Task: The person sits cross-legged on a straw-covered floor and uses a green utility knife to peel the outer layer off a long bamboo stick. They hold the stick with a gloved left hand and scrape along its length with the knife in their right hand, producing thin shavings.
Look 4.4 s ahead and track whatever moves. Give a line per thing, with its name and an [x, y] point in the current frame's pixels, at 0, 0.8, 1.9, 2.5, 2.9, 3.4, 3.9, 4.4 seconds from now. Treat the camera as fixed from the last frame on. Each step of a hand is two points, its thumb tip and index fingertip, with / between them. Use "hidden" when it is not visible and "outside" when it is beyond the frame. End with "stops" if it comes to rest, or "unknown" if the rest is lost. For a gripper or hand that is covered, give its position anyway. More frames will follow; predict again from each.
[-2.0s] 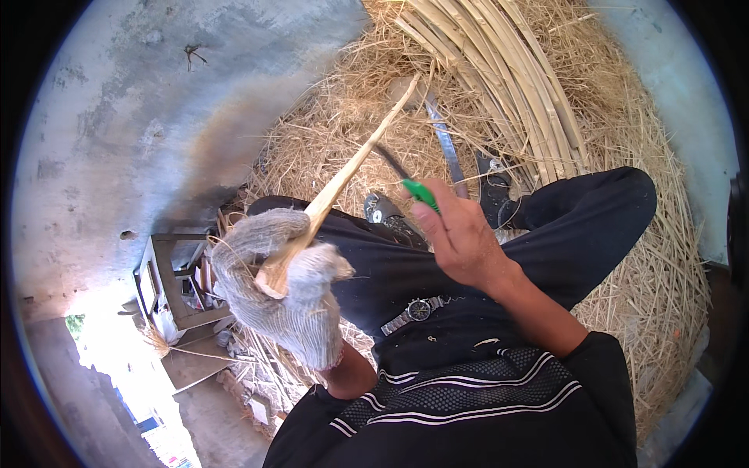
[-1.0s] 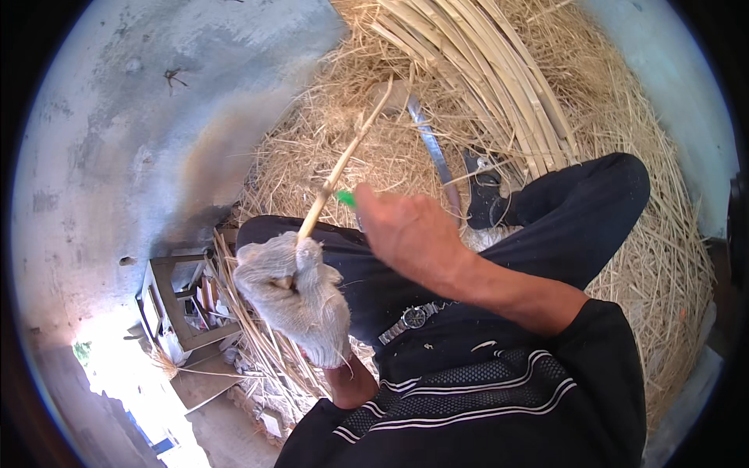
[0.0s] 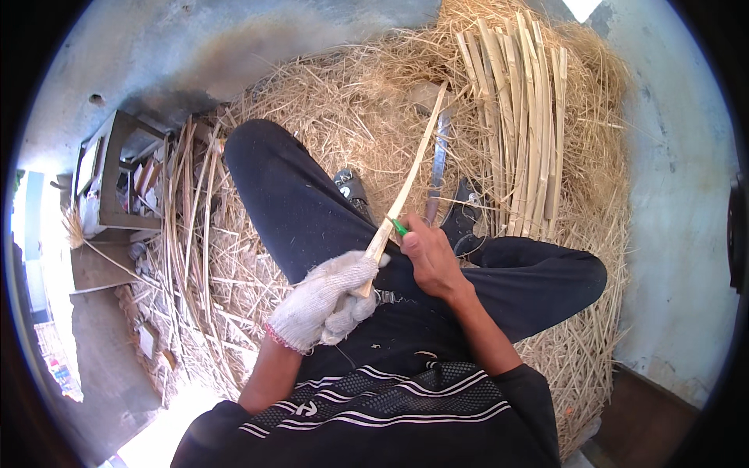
long bamboo stick: [405, 191] [399, 203] [391, 200] [391, 186] [390, 184] [379, 202] [387, 187] [388, 207]
green utility knife: [398, 226] [431, 183] [389, 230] [382, 213] [393, 180] [352, 257] [421, 162] [362, 259]
left hand: [374, 269]/[383, 262] [349, 287]/[329, 324] [332, 272]/[322, 313] [318, 266]/[312, 306] [319, 266]/[307, 309] [307, 261]/[316, 307] [304, 267]/[305, 313] [334, 282]/[359, 281]
right hand: [395, 238]/[399, 233] [413, 209]/[424, 217] [385, 247]/[402, 256] [382, 230]/[395, 237] [399, 190]/[412, 208] [353, 267]/[378, 275] [432, 180]/[439, 210] [363, 271]/[379, 269]

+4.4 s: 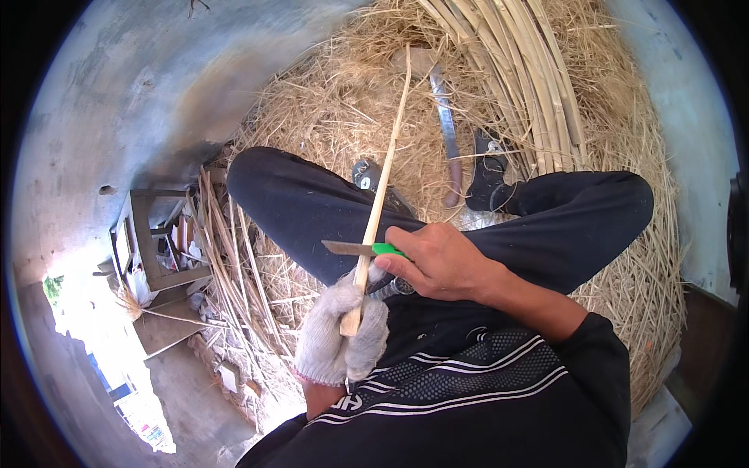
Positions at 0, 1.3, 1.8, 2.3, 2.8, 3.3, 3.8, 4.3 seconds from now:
green utility knife: [377, 249] [387, 194] [381, 245] [399, 201] [379, 212] [377, 211] [395, 241] [396, 278]
left hand: [349, 281]/[378, 272] [388, 317]/[371, 314] [397, 299]/[386, 306] [403, 309]/[386, 315] [399, 320]/[381, 322] [380, 325]/[383, 280] [389, 302]/[391, 285] [392, 318]/[393, 301]
right hand: [378, 261]/[400, 253] [389, 206]/[414, 205] [381, 268]/[413, 260] [399, 210]/[428, 212] [385, 188]/[412, 189] [380, 217]/[403, 216] [391, 262]/[418, 254] [393, 271]/[422, 261]

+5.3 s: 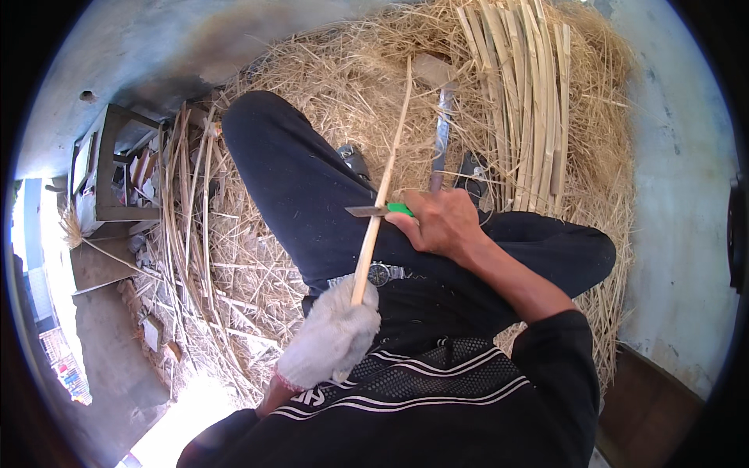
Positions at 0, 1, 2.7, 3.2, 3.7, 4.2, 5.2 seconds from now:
long bamboo stick: [385, 185] [449, 190] [445, 186] [434, 177] [423, 187] [401, 168] [397, 170]
green utility knife: [390, 209] [512, 150] [478, 193] [398, 230] [393, 204] [407, 169] [374, 211]
left hand: [369, 315]/[365, 300] [370, 327]/[389, 283] [262, 328]/[241, 282] [348, 292]/[317, 266] [315, 339]/[307, 316] [323, 224]/[295, 197] [291, 214]/[298, 208]
right hand: [380, 224]/[410, 221] [514, 154]/[503, 165] [470, 195]/[469, 197] [391, 253]/[405, 246] [394, 221]/[408, 214] [406, 183]/[418, 177] [385, 232]/[396, 211]

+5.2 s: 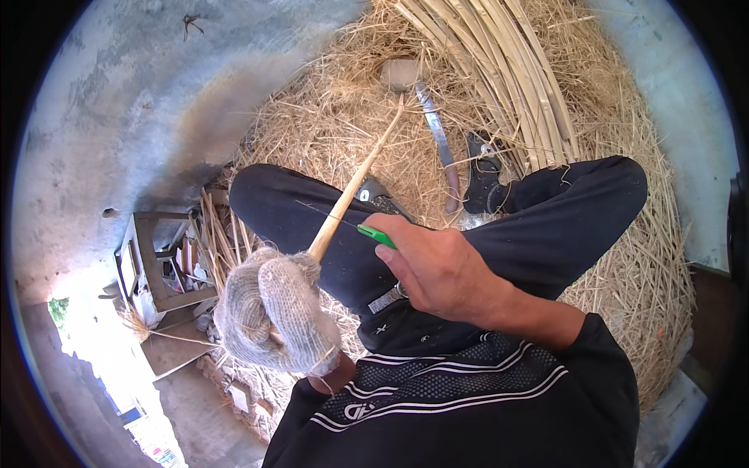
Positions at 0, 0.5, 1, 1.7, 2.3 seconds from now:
long bamboo stick: [349, 193] [348, 188] [347, 192] [304, 188] [320, 184]
green utility knife: [365, 230] [378, 181] [384, 175] [377, 178] [347, 177]
left hand: [270, 262]/[283, 254] [257, 262]/[275, 267] [269, 253]/[273, 266] [209, 219]/[237, 230] [232, 228]/[252, 239]
right hand: [381, 246]/[385, 223] [388, 210]/[400, 210] [382, 194]/[398, 192] [402, 220]/[386, 193] [366, 199]/[379, 193]

